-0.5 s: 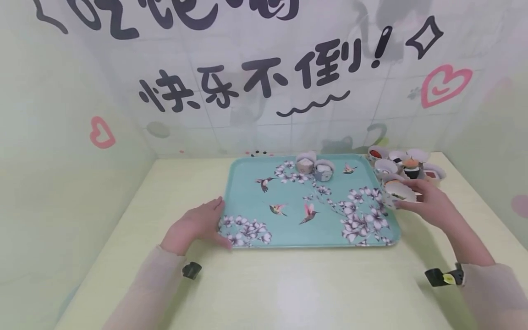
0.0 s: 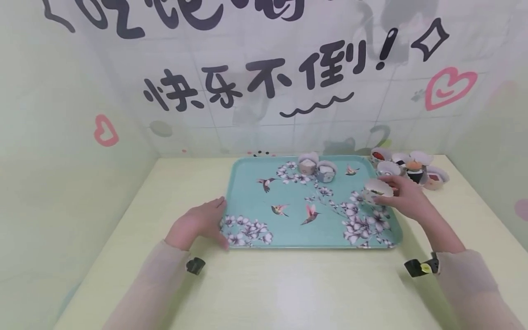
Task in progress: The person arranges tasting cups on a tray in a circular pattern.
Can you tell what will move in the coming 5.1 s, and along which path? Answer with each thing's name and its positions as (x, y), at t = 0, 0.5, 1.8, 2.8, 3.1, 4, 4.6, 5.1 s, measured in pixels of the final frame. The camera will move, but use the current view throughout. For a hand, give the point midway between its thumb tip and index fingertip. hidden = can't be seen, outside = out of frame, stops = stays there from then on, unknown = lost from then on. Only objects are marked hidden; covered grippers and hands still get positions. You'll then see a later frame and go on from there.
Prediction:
paper cup with green-centered sushi: (377, 192) (363, 191) (351, 188) (343, 183) stops
right hand: (368, 189) (355, 187) (342, 183) (336, 179) (336, 179) (350, 177) (382, 178) (401, 185)

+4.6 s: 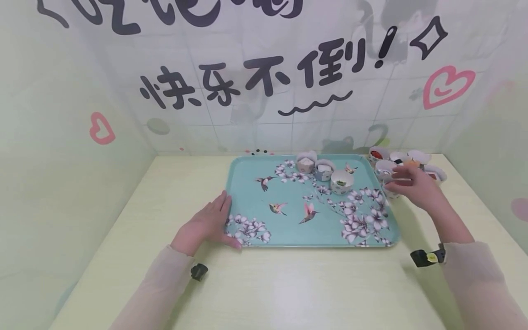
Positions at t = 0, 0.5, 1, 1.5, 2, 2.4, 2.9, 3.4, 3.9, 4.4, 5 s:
paper cup with flat orange-topped sushi: (392, 190) (392, 190) (392, 190) (392, 190) (394, 186) (395, 186) (397, 186) (399, 184) (394, 187) (387, 191) (375, 193)
right hand: (380, 177) (399, 184) (399, 186) (390, 184) (385, 183) (386, 182) (388, 182) (391, 181) (384, 185) (377, 188) (366, 191)

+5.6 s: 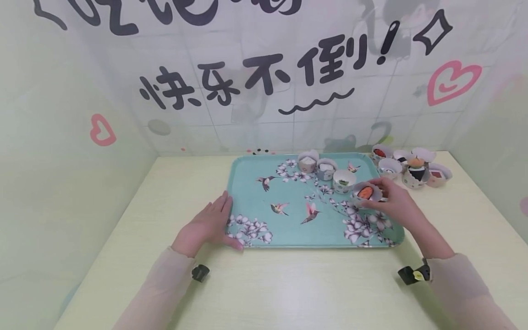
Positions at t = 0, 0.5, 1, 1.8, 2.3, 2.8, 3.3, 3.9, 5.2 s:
paper cup with flat orange-topped sushi: (366, 194) (358, 198) (352, 200) (348, 199) stops
right hand: (356, 193) (348, 196) (342, 198) (341, 196) (342, 195) (348, 193) (359, 190) (376, 189) (416, 180)

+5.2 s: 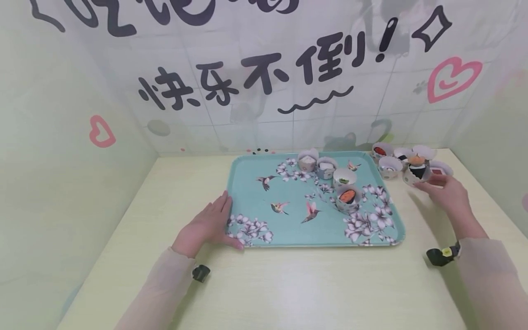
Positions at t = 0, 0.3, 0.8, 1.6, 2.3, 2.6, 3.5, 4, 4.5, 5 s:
paper cup with tall orange-topped seaweed sushi: (417, 171) (417, 171) (417, 171) (417, 174) (419, 176) (420, 177) (408, 179) (393, 184) (379, 188) (363, 192)
right hand: (417, 178) (412, 176) (410, 172) (412, 173) (413, 175) (413, 176) (399, 179) (385, 184) (370, 188) (355, 191)

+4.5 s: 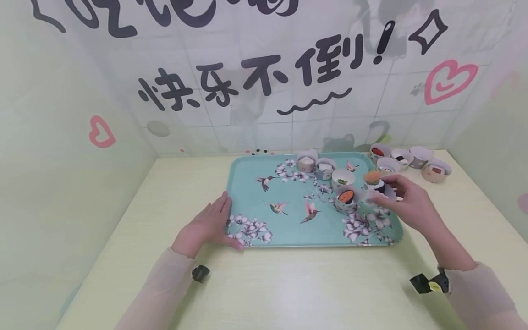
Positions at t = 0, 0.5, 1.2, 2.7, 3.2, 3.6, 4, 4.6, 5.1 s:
paper cup with tall orange-topped seaweed sushi: (377, 188) (362, 192) (345, 196) (328, 216) stops
right hand: (368, 188) (354, 191) (336, 195) (320, 215) (328, 212) (336, 207) (348, 203) (364, 192) (383, 182)

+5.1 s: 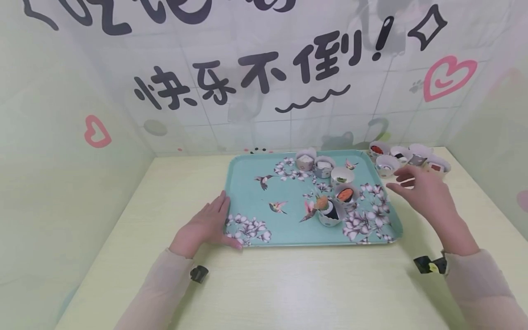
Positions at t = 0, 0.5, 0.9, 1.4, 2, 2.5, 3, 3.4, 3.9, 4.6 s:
paper cup with red-centered sushi: (436, 166) (436, 166) (436, 166) (436, 168) (438, 169) (438, 170) (438, 172) (441, 173) (443, 175) (435, 175)
right hand: (382, 180) (407, 164) (425, 156) (433, 155) (438, 161) (434, 165) (431, 167) (435, 168) (437, 171) (425, 170)

